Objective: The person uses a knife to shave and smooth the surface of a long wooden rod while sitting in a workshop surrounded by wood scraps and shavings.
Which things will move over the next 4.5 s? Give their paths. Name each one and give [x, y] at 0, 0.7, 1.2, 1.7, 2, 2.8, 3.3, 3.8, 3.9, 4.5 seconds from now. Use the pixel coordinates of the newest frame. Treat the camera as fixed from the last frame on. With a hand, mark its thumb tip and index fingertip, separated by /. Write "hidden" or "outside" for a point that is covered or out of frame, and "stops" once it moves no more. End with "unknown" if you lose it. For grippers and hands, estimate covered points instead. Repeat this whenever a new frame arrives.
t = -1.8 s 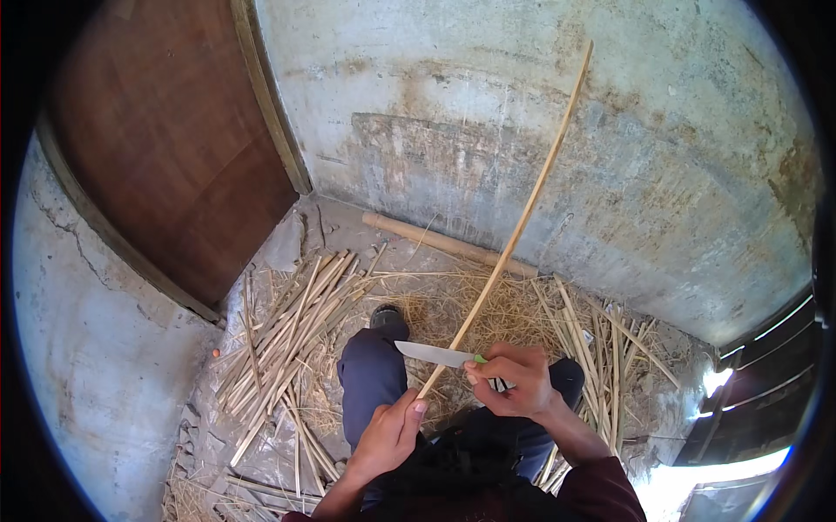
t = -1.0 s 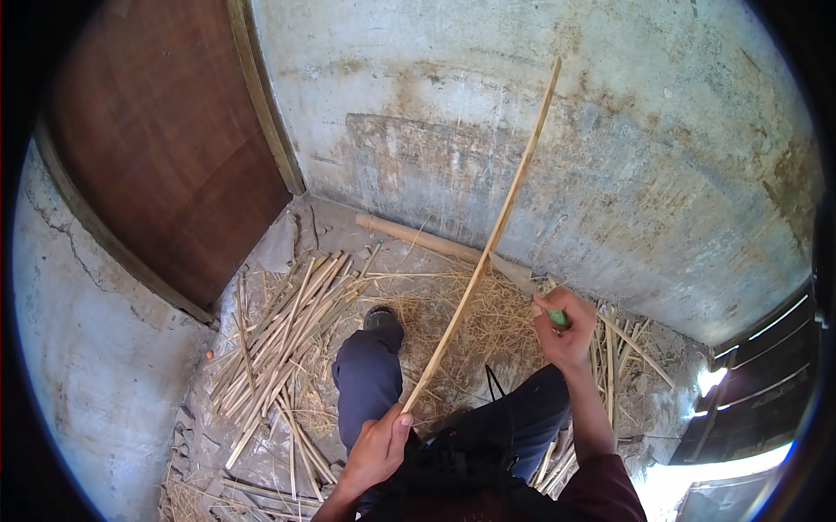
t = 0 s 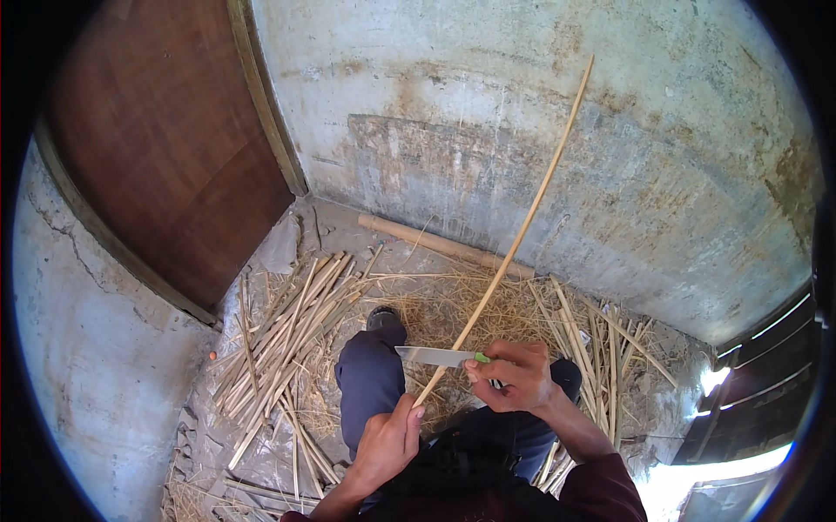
long flat bamboo strip: [503, 268] [502, 274] [505, 290] [492, 280] [501, 281] [505, 285] [510, 280] [524, 288] [525, 292] [531, 303]
green-handled knife: [461, 359] [466, 348] [557, 261] [552, 269] [541, 263] [532, 275] [479, 342] [490, 350] [499, 343] [518, 339]
left hand: [419, 409]/[414, 406] [413, 413]/[407, 419] [406, 425]/[399, 426] [397, 407]/[390, 410] [404, 407]/[397, 409] [439, 378]/[433, 359] [451, 373]/[447, 366] [449, 381]/[447, 376] [446, 385]/[448, 382] [428, 396]/[430, 395]
right hand: [471, 368]/[475, 371] [480, 358]/[485, 360] [558, 274]/[561, 282] [551, 284]/[559, 271] [526, 281]/[540, 259] [503, 297]/[509, 277] [486, 360]/[491, 346] [492, 365]/[494, 364] [500, 359]/[505, 359] [521, 353]/[524, 353]

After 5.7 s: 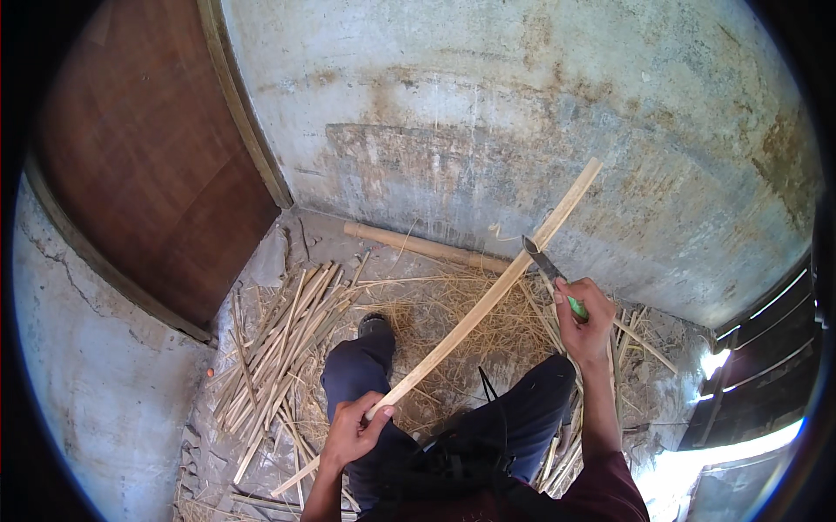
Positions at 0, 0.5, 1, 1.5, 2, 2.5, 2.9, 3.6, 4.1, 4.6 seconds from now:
long flat bamboo strip: [473, 317] [485, 308] [489, 301] [480, 317] [482, 327] [476, 323] [469, 328] [413, 325] [425, 318] [463, 313]
green-handled knife: [555, 275] [466, 343] [488, 329] [532, 296] [557, 276] [515, 305] [533, 289] [643, 217] [484, 304] [454, 336]
left hand: [391, 408]/[392, 409] [404, 408]/[399, 412] [407, 405]/[398, 416] [394, 413]/[382, 425] [390, 417]/[379, 428] [383, 412]/[373, 420] [376, 415]/[363, 424] [349, 416]/[340, 425] [372, 399]/[370, 421] [386, 413]/[379, 425]
right hand: [557, 295]/[558, 287] [480, 357]/[478, 349] [494, 343]/[499, 343] [534, 306]/[539, 307] [558, 286]/[561, 282] [524, 321]/[527, 320] [545, 303]/[547, 300] [640, 224]/[638, 223] [495, 318]/[495, 308] [465, 350]/[463, 344]

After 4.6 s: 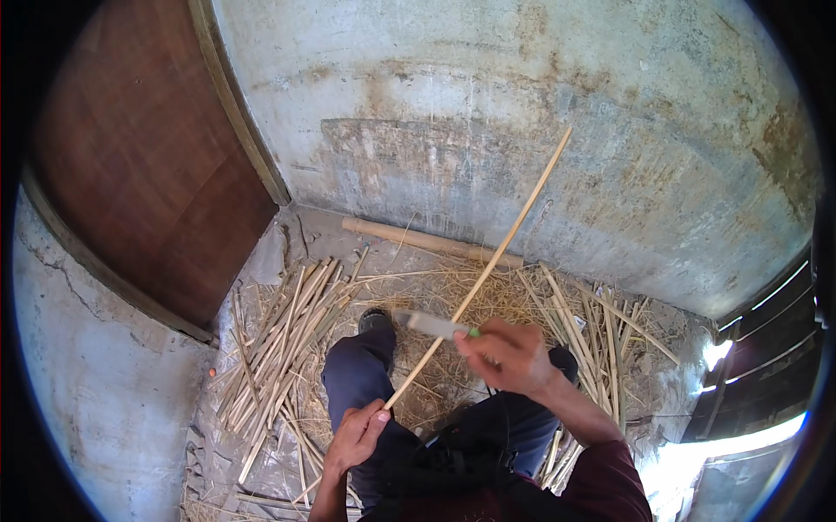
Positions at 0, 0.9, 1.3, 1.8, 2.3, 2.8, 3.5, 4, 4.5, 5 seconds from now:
long flat bamboo strip: [462, 307] [456, 324] [426, 339] [429, 313] [472, 300] [469, 297] [475, 332] [473, 284] [481, 286] [491, 283]
green-handled knife: [453, 331] [512, 277] [606, 230] [499, 286] [435, 360] [441, 367] [550, 252] [442, 360] [436, 377] [443, 378]
left hand: [386, 410]/[380, 421] [376, 418]/[367, 426] [363, 419]/[357, 431] [376, 388]/[388, 416] [397, 389]/[407, 427] [421, 405]/[418, 410] [422, 426]/[419, 425] [422, 397]/[417, 398] [422, 397]/[418, 390] [421, 398]/[417, 401]
right hand: [465, 345]/[462, 340] [521, 286]/[524, 289] [604, 226]/[600, 232] [501, 302]/[503, 294] [447, 374]/[439, 364] [455, 382]/[444, 372] [543, 274]/[544, 271] [453, 375]/[445, 367] [449, 392]/[439, 381] [460, 390]/[444, 380]

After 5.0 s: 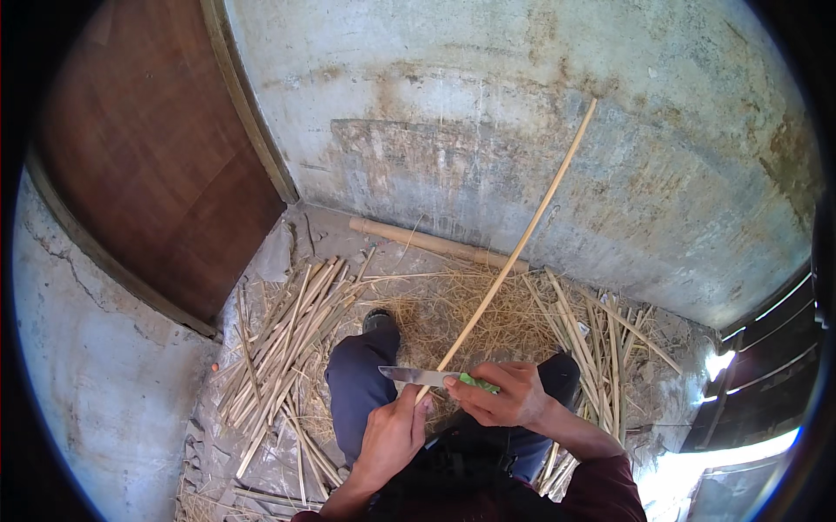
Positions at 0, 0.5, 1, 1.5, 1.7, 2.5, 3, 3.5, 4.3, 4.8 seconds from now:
long flat bamboo strip: [495, 287] [486, 293] [473, 305] [475, 291] [474, 285] [500, 290] [502, 291] [474, 295] [492, 301] [461, 307]
green-handled knife: [444, 380] [489, 330] [454, 362] [491, 317] [461, 345] [448, 379] [468, 365] [493, 332] [475, 353] [524, 303]
left hand: [422, 399]/[418, 401] [409, 408]/[402, 410] [414, 404]/[411, 407] [416, 395]/[416, 389] [418, 391]/[423, 385] [424, 404]/[427, 421] [421, 410]/[422, 420] [408, 409]/[411, 421] [415, 415]/[416, 422] [397, 418]/[400, 432]
right hand: [461, 392]/[446, 381] [505, 337]/[504, 333] [468, 373]/[465, 370] [493, 332]/[496, 322] [472, 360]/[470, 347] [466, 393]/[451, 382] [488, 376]/[473, 371] [506, 346]/[503, 342] [491, 364]/[479, 357] [532, 317]/[533, 316]

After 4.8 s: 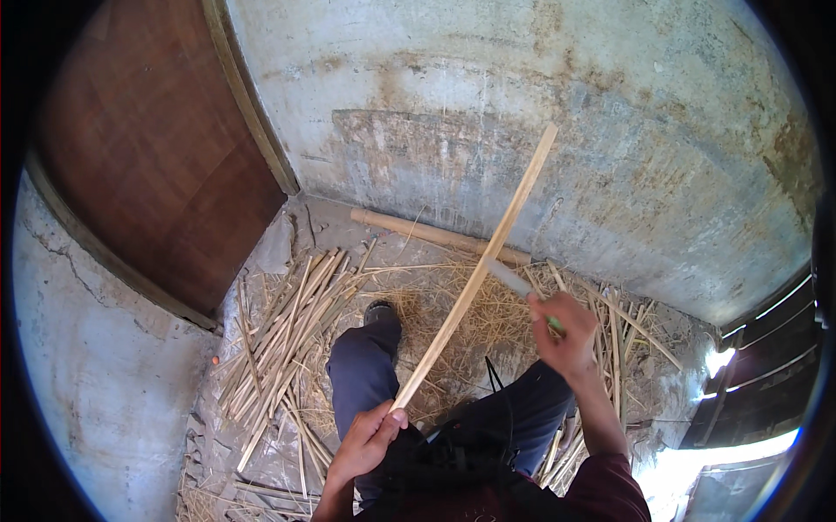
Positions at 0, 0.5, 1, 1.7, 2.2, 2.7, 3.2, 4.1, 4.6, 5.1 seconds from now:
long flat bamboo strip: [465, 299] [497, 289] [489, 298] [484, 317] [482, 321] [466, 329] [430, 319] [495, 276] [488, 296] [499, 273]
green-handled knife: [529, 295] [469, 349] [496, 319] [531, 291] [548, 270] [566, 245] [611, 239] [442, 372] [519, 296] [454, 373]
left hand: [399, 412]/[402, 426] [408, 409]/[408, 424] [400, 415]/[396, 425] [393, 415]/[386, 423] [387, 421]/[379, 427] [380, 423]/[373, 430] [363, 409]/[368, 424] [416, 392]/[414, 395] [408, 404]/[407, 407] [414, 404]/[421, 413]
right hand: [537, 309]/[538, 309] [484, 365]/[476, 357] [517, 331]/[512, 325] [542, 307]/[537, 301] [561, 283]/[555, 276] [581, 253]/[576, 245] [605, 235]/[602, 232] [462, 384]/[451, 376] [515, 314]/[522, 313] [468, 382]/[460, 376]

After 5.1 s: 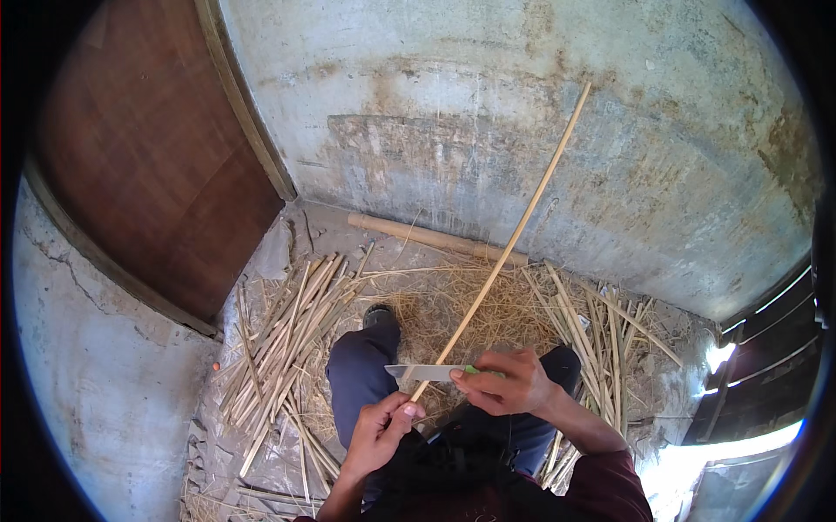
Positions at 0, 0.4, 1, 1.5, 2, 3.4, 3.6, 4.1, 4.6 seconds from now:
long flat bamboo strip: [494, 274] [500, 278] [473, 312] [452, 351] [457, 345] [443, 321] [439, 321] [433, 324] [440, 333]
green-handled knife: [451, 373] [467, 351] [523, 278] [595, 229] [588, 245] [535, 285] [466, 307] [443, 331] [467, 330]
left hand: [412, 404]/[420, 414] [417, 409]/[421, 411] [394, 417]/[396, 418] [380, 428]/[378, 428] [376, 417]/[382, 432] [437, 330]/[443, 353] [435, 328]/[437, 353] [425, 336]/[430, 356] [430, 350]/[425, 371]
right hand: [465, 382]/[456, 376] [477, 364]/[478, 361] [528, 289]/[531, 288] [594, 229]/[594, 228] [592, 244]/[579, 238] [524, 291]/[531, 275] [474, 320]/[474, 309] [455, 348]/[447, 337] [480, 340]/[473, 335]

